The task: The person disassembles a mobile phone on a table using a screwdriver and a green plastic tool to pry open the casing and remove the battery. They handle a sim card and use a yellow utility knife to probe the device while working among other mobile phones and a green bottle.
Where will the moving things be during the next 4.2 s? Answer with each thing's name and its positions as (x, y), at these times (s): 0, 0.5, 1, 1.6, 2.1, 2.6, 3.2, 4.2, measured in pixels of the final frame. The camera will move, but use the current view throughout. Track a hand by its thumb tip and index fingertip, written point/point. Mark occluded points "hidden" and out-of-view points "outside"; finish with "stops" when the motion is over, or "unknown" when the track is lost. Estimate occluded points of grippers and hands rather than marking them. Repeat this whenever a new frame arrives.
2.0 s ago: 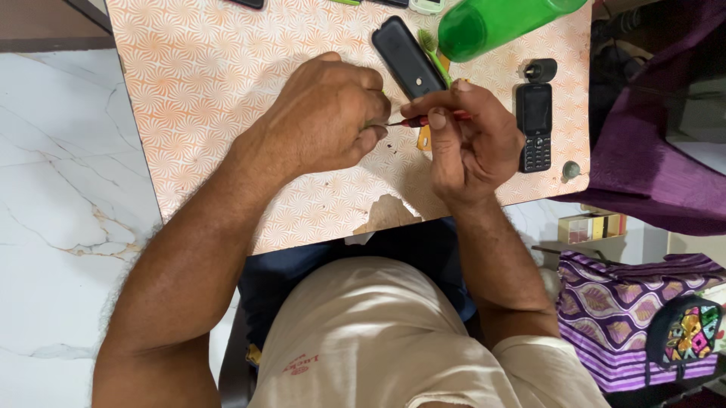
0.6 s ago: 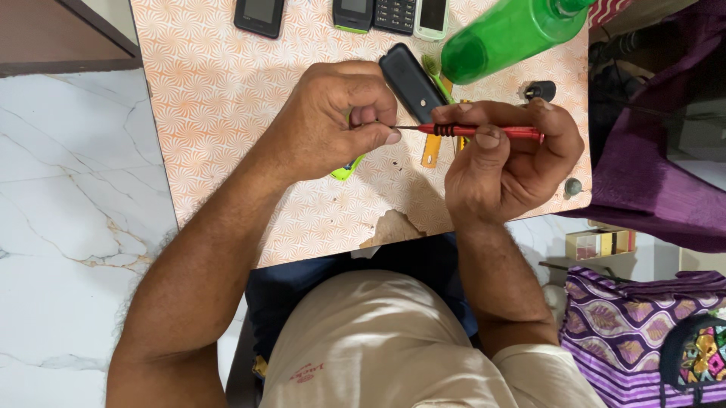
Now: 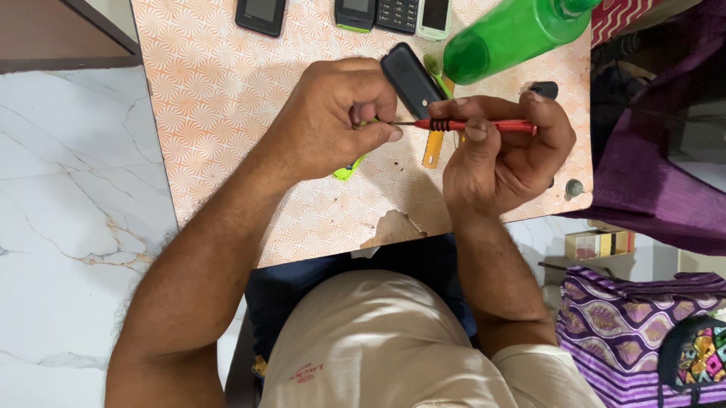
red precision screwdriver: (467, 126) (404, 133) (383, 116) (383, 107) (376, 107) (357, 109) stops
left hand: (398, 136)/(381, 126) (320, 156)/(329, 100) (325, 169)/(349, 106) (322, 163)/(344, 106) (323, 163)/(345, 102) (335, 174)/(349, 113) (336, 179)/(344, 119) (332, 179)/(350, 110)
right hand: (480, 119)/(528, 102) (410, 128)/(431, 105) (386, 113)/(401, 86) (387, 107)/(405, 78) (378, 102)/(390, 73) (356, 113)/(340, 81) (354, 108)/(349, 73) (359, 108)/(354, 78)

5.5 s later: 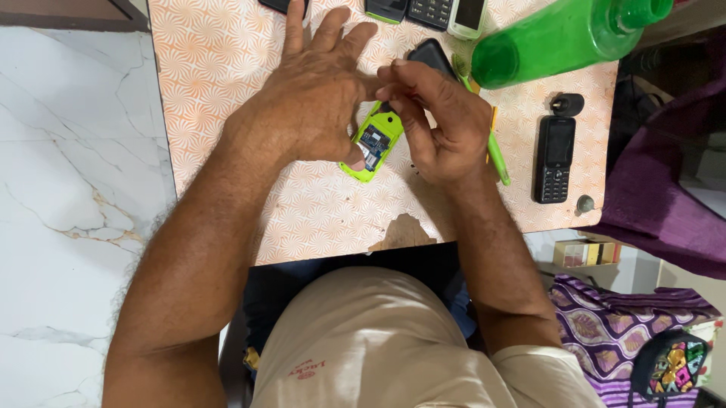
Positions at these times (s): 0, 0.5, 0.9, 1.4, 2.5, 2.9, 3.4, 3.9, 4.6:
red precision screwdriver: (399, 99) (400, 96) (397, 99) (420, 97) (456, 165) (466, 153) (493, 134) (478, 137) (493, 137)
lime green mobile phone: (375, 136) (378, 135) (374, 135) (380, 135) (394, 142) stops
left hand: (353, 172)/(385, 96) (353, 170)/(378, 99) (355, 168)/(389, 86) (353, 165)/(393, 86) (361, 88)/(369, 72) (390, 141)/(391, 130) (421, 130)/(409, 122) stops
right hand: (400, 94)/(402, 61) (399, 96)/(400, 65) (387, 98)/(393, 85) (406, 99)/(428, 65) (450, 161)/(480, 140) (464, 152)/(504, 131) (489, 128)/(559, 125) (471, 134)/(534, 132) (493, 136)/(562, 125)

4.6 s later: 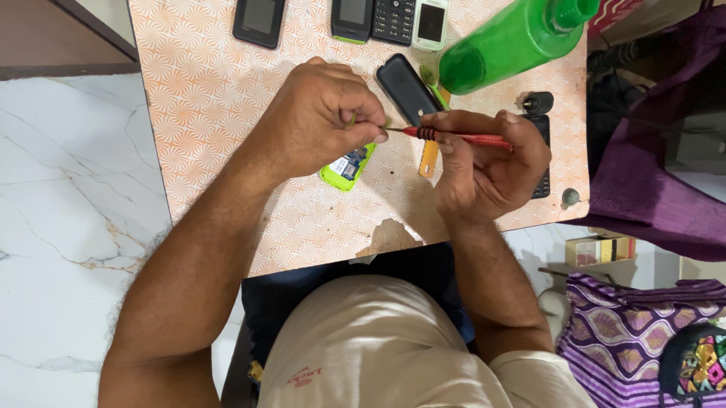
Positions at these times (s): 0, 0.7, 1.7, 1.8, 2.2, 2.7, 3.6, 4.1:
red precision screwdriver: (450, 136) (448, 135) (415, 149) (411, 147) (409, 146) (407, 144) (401, 143) (401, 143)
left hand: (385, 140)/(375, 133) (382, 140)/(370, 132) (339, 140)/(346, 108) (338, 141)/(347, 107) (337, 141)/(350, 106) (339, 142)/(348, 106) (344, 154)/(362, 121) (347, 146)/(360, 117)
right hand: (454, 135)/(510, 117) (451, 133)/(506, 117) (406, 148)/(436, 128) (400, 147)/(429, 126) (400, 146)/(427, 126) (396, 145)/(425, 125) (394, 143)/(400, 119) (389, 140)/(404, 109)

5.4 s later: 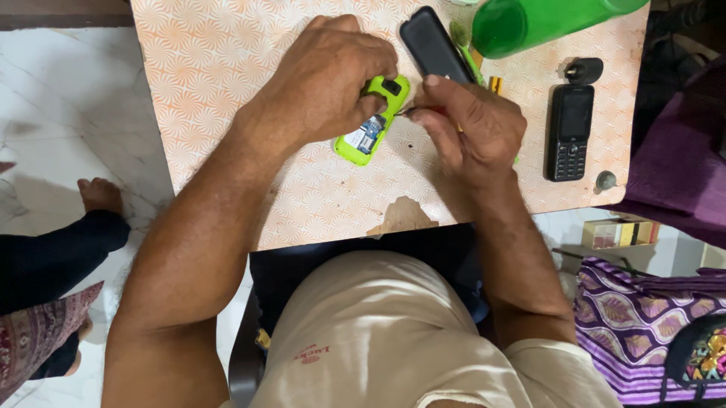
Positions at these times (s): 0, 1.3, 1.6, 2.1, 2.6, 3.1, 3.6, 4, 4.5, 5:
red precision screwdriver: (431, 108) (431, 108) (424, 106) (422, 107) (424, 106) (427, 105) (431, 105) (467, 127) (452, 142) (463, 132)
left hand: (375, 101)/(381, 85) (374, 98)/(383, 79) (373, 96)/(381, 81) (371, 100)/(379, 83) (371, 100)/(382, 81) (373, 101)/(383, 80) (376, 104)/(385, 81) (370, 101)/(377, 82) (370, 108)/(380, 66) (382, 111)/(393, 87)
right hand: (411, 111)/(430, 78) (414, 104)/(426, 86) (419, 100)/(425, 81) (418, 103)/(422, 83) (408, 103)/(422, 84) (416, 101)/(429, 83) (417, 99)/(433, 74) (463, 122)/(500, 90) (444, 139)/(474, 120) (463, 125)/(496, 99)

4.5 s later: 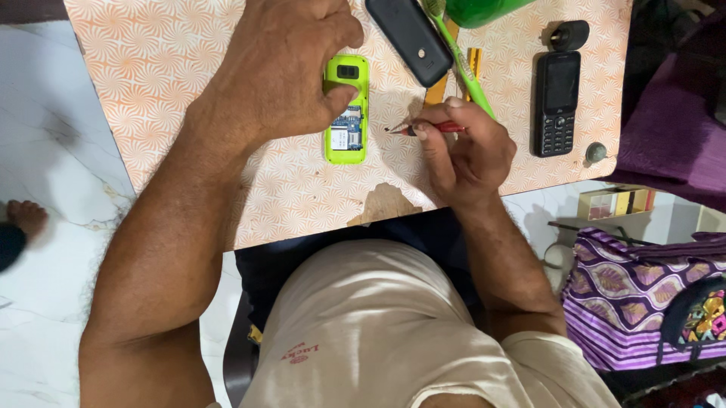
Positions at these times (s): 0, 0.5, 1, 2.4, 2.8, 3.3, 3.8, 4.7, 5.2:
red precision screwdriver: (431, 127) (443, 116) (452, 98) (462, 88) (458, 87) (453, 91) (441, 139) (426, 131) (418, 127)
lime green mobile phone: (346, 109) (345, 110) (351, 117) (351, 117) (351, 117) (351, 117) (343, 113) (329, 109) (327, 109)
left hand: (343, 95)/(349, 48) (356, 97)/(365, 70) (366, 109)/(367, 99) (383, 102)/(371, 96) (383, 105)/(367, 98) (374, 109)/(372, 67) (349, 132)/(362, 81) (340, 153)/(367, 122) (341, 154)/(366, 120)
right hand: (424, 124)/(453, 103) (442, 108)/(475, 77) (458, 88)/(499, 55) (468, 85)/(533, 54) (464, 83)/(525, 54) (462, 89)/(514, 60) (444, 138)/(486, 122) (423, 131)/(458, 111) (412, 124)/(446, 97)

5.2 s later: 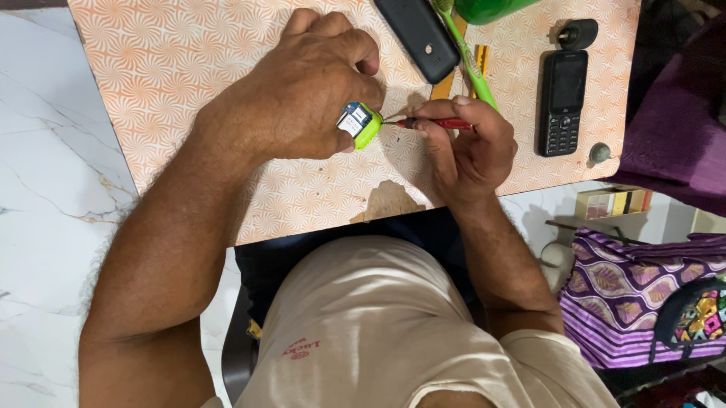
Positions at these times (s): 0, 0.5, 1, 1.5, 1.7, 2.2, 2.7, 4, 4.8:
left hand: (348, 149)/(375, 114) (345, 143)/(372, 120) (343, 132)/(370, 120) (344, 135)/(371, 117) (349, 131)/(371, 118) stops
right hand: (423, 121)/(460, 94) (419, 125)/(451, 101) (417, 122)/(440, 97) (406, 122)/(449, 90) (422, 123)/(445, 94) (414, 128)/(437, 106) (418, 124)/(438, 103) (422, 119)/(439, 100) (428, 120)/(440, 97)

